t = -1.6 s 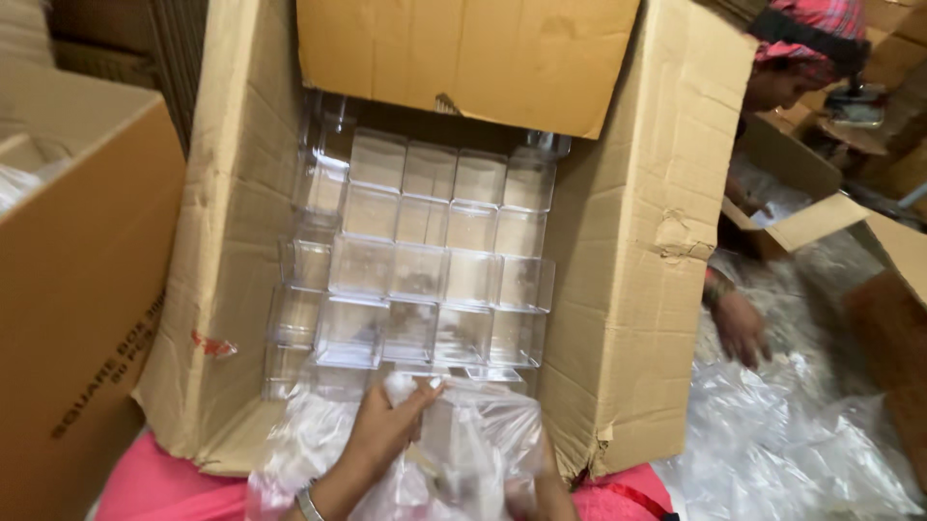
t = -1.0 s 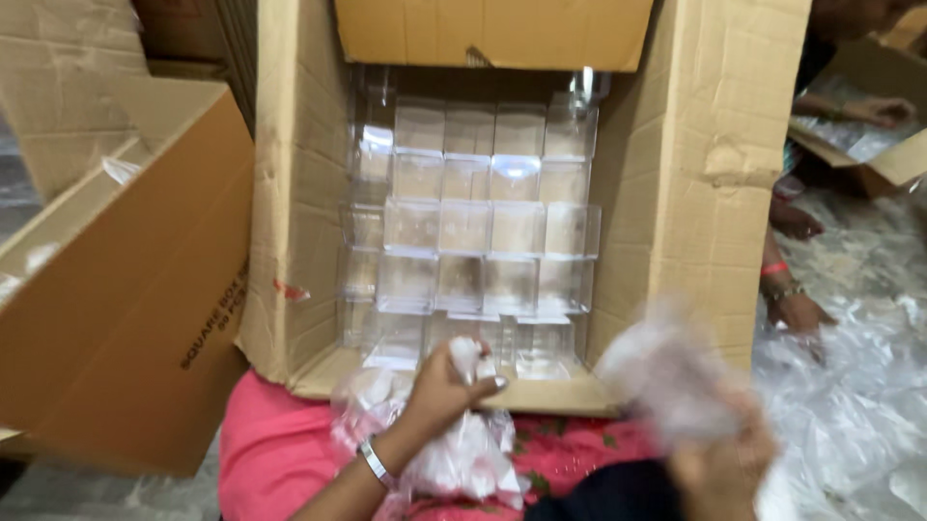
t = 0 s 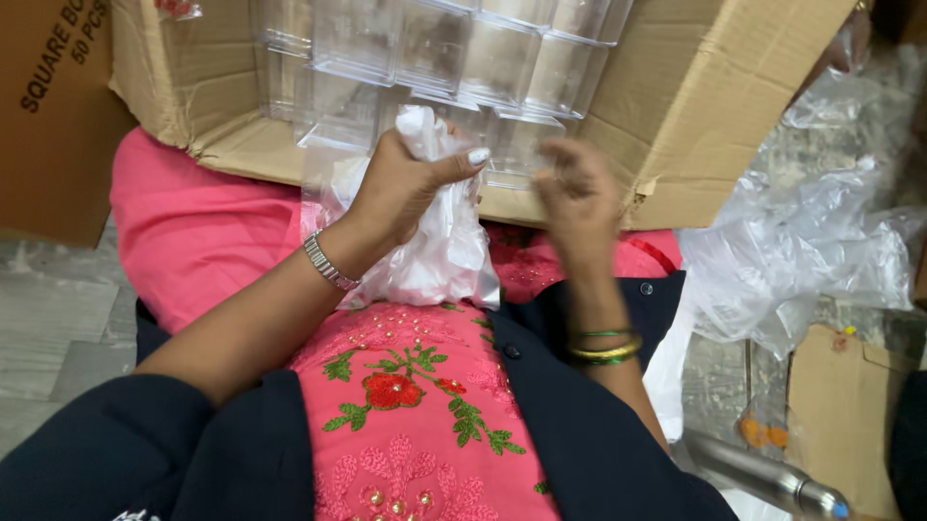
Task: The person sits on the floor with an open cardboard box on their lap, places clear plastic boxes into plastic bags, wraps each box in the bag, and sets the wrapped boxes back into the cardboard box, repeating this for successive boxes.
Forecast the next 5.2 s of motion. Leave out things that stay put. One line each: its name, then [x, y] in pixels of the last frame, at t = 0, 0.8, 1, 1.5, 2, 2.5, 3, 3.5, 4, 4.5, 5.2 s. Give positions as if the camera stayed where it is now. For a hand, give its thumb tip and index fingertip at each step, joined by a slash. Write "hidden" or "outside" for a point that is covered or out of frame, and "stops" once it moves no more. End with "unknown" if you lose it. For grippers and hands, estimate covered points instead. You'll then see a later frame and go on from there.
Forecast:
bunch of thin plastic bags: [427, 239] [417, 245] [423, 248] [430, 225] [422, 239] [435, 248] [402, 270] [307, 232] [228, 242] [260, 233] [265, 217]
clear square plastic box: [521, 152] [521, 152] [521, 152] [521, 152] [506, 152] [525, 190] [512, 291] [377, 327] [696, 300] [687, 295] hidden
thin clear plastic bag: hidden [480, 210] [483, 215] [509, 192] [491, 201] [509, 220] [502, 291] [389, 311] [696, 296] [691, 290] hidden
left hand: [475, 156]/[459, 138] [458, 155]/[454, 149] [467, 162]/[468, 168] [477, 145]/[471, 145] [473, 136]/[465, 128] [489, 145]/[487, 156] [483, 190]/[471, 211] [464, 188]/[446, 208] [286, 139]/[277, 109] [295, 122]/[305, 93] [290, 88]/[273, 89]
right hand: [540, 179]/[566, 155] [524, 183]/[515, 187] [527, 186]/[512, 202] [587, 148]/[598, 137] [540, 149]/[533, 118] [588, 186]/[581, 162] [543, 247]/[494, 230] [463, 293]/[432, 250] [776, 310]/[768, 286] [696, 290]/[691, 299] [764, 177]/[787, 174]

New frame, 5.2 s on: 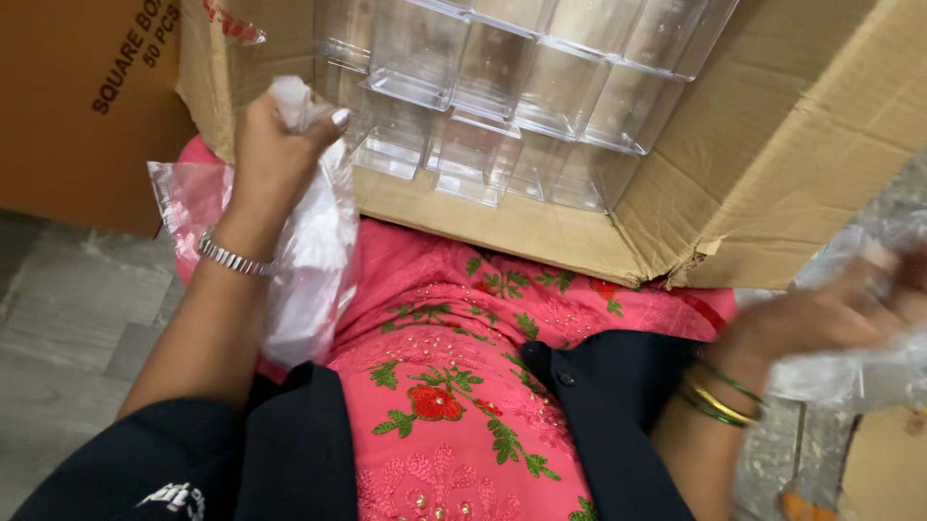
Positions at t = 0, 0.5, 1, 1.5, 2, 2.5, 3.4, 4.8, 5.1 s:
bunch of thin plastic bags: [307, 239] [343, 206] [418, 250] [437, 255] [436, 266] [436, 295] [433, 291] [409, 244] [428, 239]
large open cardboard box: [529, 116] [529, 116] [529, 116] [520, 68] [478, 40] [498, 74] stops
clear square plastic box: hidden hidden hidden hidden [538, 186] [538, 186] [538, 186] hidden [525, 166]
thin clear plastic bag: hidden hidden hidden hidden hidden [503, 274] [527, 270] [525, 245] [516, 200]
left hand: [343, 118]/[327, 117] [379, 119]/[369, 91] [503, 170]/[490, 143] [507, 187]/[494, 172] [496, 211]/[501, 202] [499, 252]/[507, 239] [498, 225]/[499, 209] [479, 161]/[475, 157] [489, 143]/[485, 133]
right hand: [835, 252]/[864, 253] [501, 174]/[511, 120] [501, 188]/[512, 172] [672, 218]/[691, 207] [638, 207]/[666, 185] [518, 264]/[533, 217] [577, 267]/[591, 241] [608, 179]/[617, 165] [564, 152]/[560, 134]

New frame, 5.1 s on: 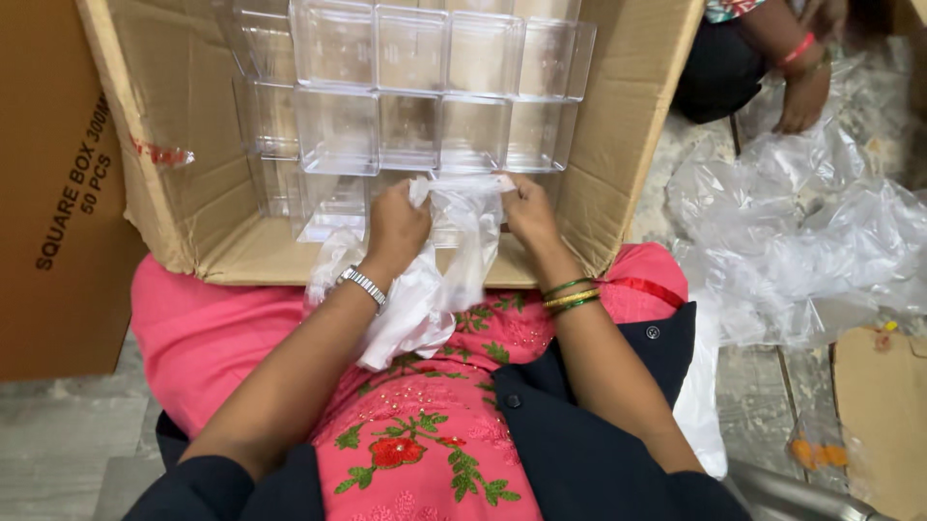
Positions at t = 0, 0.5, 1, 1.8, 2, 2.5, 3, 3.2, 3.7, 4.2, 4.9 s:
bunch of thin plastic bags: [394, 297] [390, 336] [366, 349] [328, 309] [327, 306] [339, 302] [347, 293] [345, 282] [322, 265] [304, 261] [327, 271]
clear square plastic box: [466, 205] [513, 256] [547, 343] [734, 310] [741, 281] [741, 281] hidden hidden hidden hidden hidden
thin clear plastic bag: [466, 239] [500, 275] [546, 358] [733, 306] [740, 278] [740, 278] hidden hidden hidden hidden hidden
left hand: [428, 194]/[422, 185] [458, 222]/[462, 223] [504, 265]/[495, 284] [332, 183]/[313, 175] [323, 190]/[292, 181] [325, 186]/[325, 177] [323, 175]/[326, 177] [308, 182]/[308, 182] [301, 162]/[277, 160] [283, 154]/[273, 160] [271, 166]/[275, 172]
right hand: [499, 185]/[490, 169] [563, 220]/[512, 191] [531, 279]/[506, 253] [761, 314]/[770, 328] [781, 295]/[841, 319] [409, 171]/[433, 121] [504, 180]/[534, 123] [487, 179]/[517, 118] [482, 178]/[500, 135] [474, 192]/[488, 157] [481, 185]/[490, 161]

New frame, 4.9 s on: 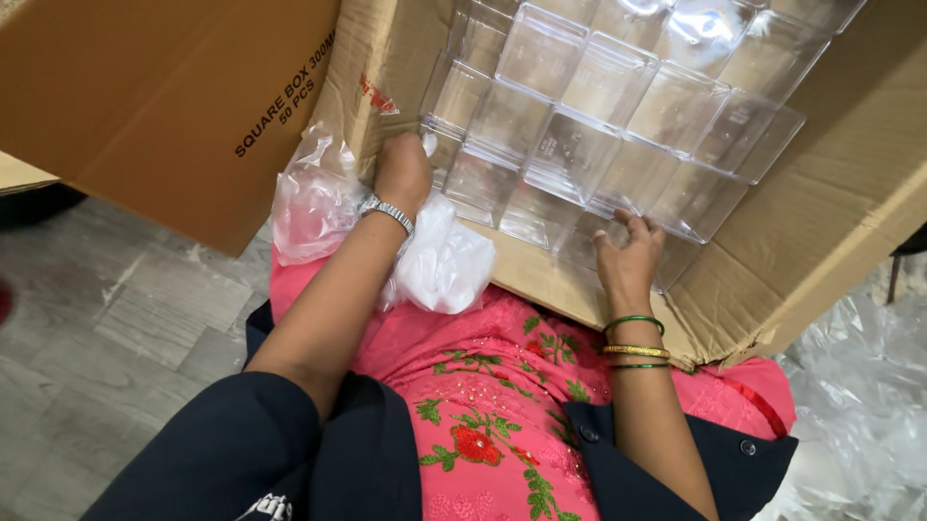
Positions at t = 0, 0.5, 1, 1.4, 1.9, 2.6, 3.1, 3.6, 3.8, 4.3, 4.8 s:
bunch of thin plastic bags: [427, 253] [429, 254] [430, 304] [416, 332] [455, 346] [454, 347] [443, 333] [455, 282] [444, 285] [438, 279] [482, 295]
clear square plastic box: [437, 152] [440, 149] [497, 184] [536, 375] [585, 294] [570, 301] [589, 299] [558, 186] [527, 190] [552, 216] [559, 215]
left hand: [422, 146]/[422, 151] [457, 178]/[414, 136] [480, 229]/[471, 158] [485, 358]/[558, 327] [556, 328]/[566, 250] [554, 325]/[567, 257] [532, 312]/[536, 245] [455, 163]/[472, 167] [448, 160]/[457, 166] [443, 158]/[470, 159] [523, 218]/[519, 183]
right hand: [599, 233]/[617, 214] [599, 231]/[617, 213] [642, 212]/[660, 192] [577, 398]/[563, 339] [591, 359]/[654, 265] [553, 371]/[640, 263] [552, 345]/[648, 273] [517, 217]/[614, 164] [511, 223]/[563, 180] [571, 229]/[588, 203] [580, 246]/[596, 246]

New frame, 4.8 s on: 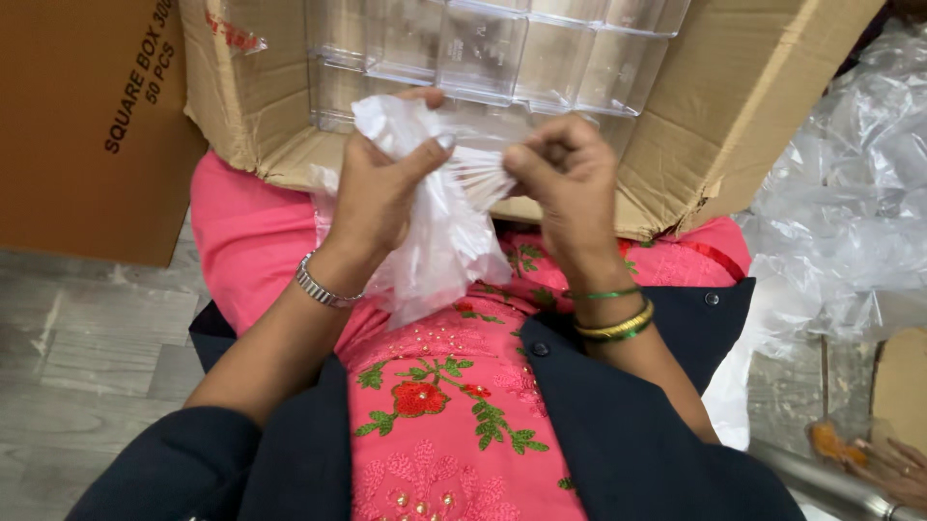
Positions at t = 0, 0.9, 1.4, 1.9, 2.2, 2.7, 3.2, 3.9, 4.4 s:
bunch of thin plastic bags: [427, 232] [413, 227] [400, 229] [407, 243] [431, 253] [497, 213] [508, 227] [463, 246] [464, 243]
clear square plastic box: [485, 130] [485, 130] [492, 137] [540, 252] [641, 274] [785, 304] [795, 280] stops
thin clear plastic bag: [478, 177] [489, 179] [475, 193] [517, 263] [629, 278] [784, 299] [795, 277] stops
thin clear plastic bag: hidden hidden hidden hidden hidden hidden hidden [510, 218] [522, 177]
left hand: [444, 139]/[431, 103] [435, 149]/[431, 149] [453, 117]/[454, 113] [498, 155]/[508, 163] [496, 169]/[484, 169] [504, 152]/[508, 53] [520, 137]/[528, 62] [477, 160]/[465, 148] [472, 148]/[474, 156]
right hand: [510, 153]/[527, 149] [570, 154]/[580, 144] [536, 133]/[533, 108] [530, 214]/[482, 188] [703, 272]/[660, 227] [834, 325]/[814, 330] [609, 180]/[621, 172] [542, 162]/[545, 145] [589, 126]/[560, 137]

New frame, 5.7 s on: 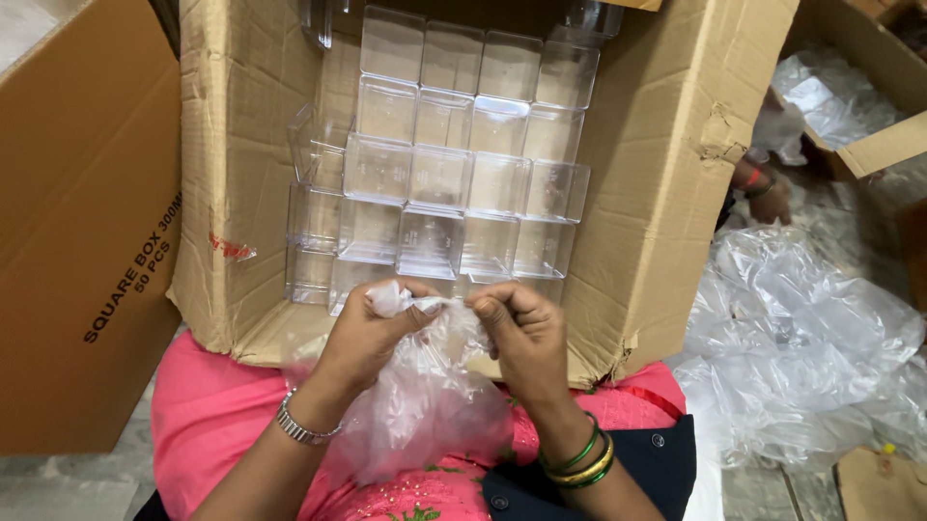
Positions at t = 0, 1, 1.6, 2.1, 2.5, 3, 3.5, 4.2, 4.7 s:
bunch of thin plastic bags: [406, 398] [394, 368] [389, 422] [406, 417] [425, 423] [406, 439] [422, 429] [421, 379] [413, 312]
clear square plastic box: [430, 246] [430, 242] [505, 413] [752, 386] [734, 390] [721, 454] [721, 454] hidden hidden
thin clear plastic bag: [452, 340] [428, 283] [499, 413] [751, 381] [736, 387] [724, 450] [724, 450] hidden hidden
thin clear plastic bag: hidden hidden hidden hidden hidden [478, 358] [496, 349] [512, 305] [468, 227]
left hand: [433, 306]/[434, 300] [391, 228]/[390, 227] [476, 332]/[474, 339] [443, 355]/[436, 310] [448, 335]/[455, 295] [436, 351]/[435, 296] [456, 324]/[451, 314] [444, 266]/[444, 273] [441, 204]/[436, 190]
right hand: [482, 300]/[473, 304] [469, 241]/[460, 215] [506, 385]/[462, 363] [777, 409]/[766, 377] [717, 406]/[736, 408] [523, 349]/[533, 336] [552, 348]/[547, 338] [592, 276]/[592, 277] [522, 196]/[516, 158]

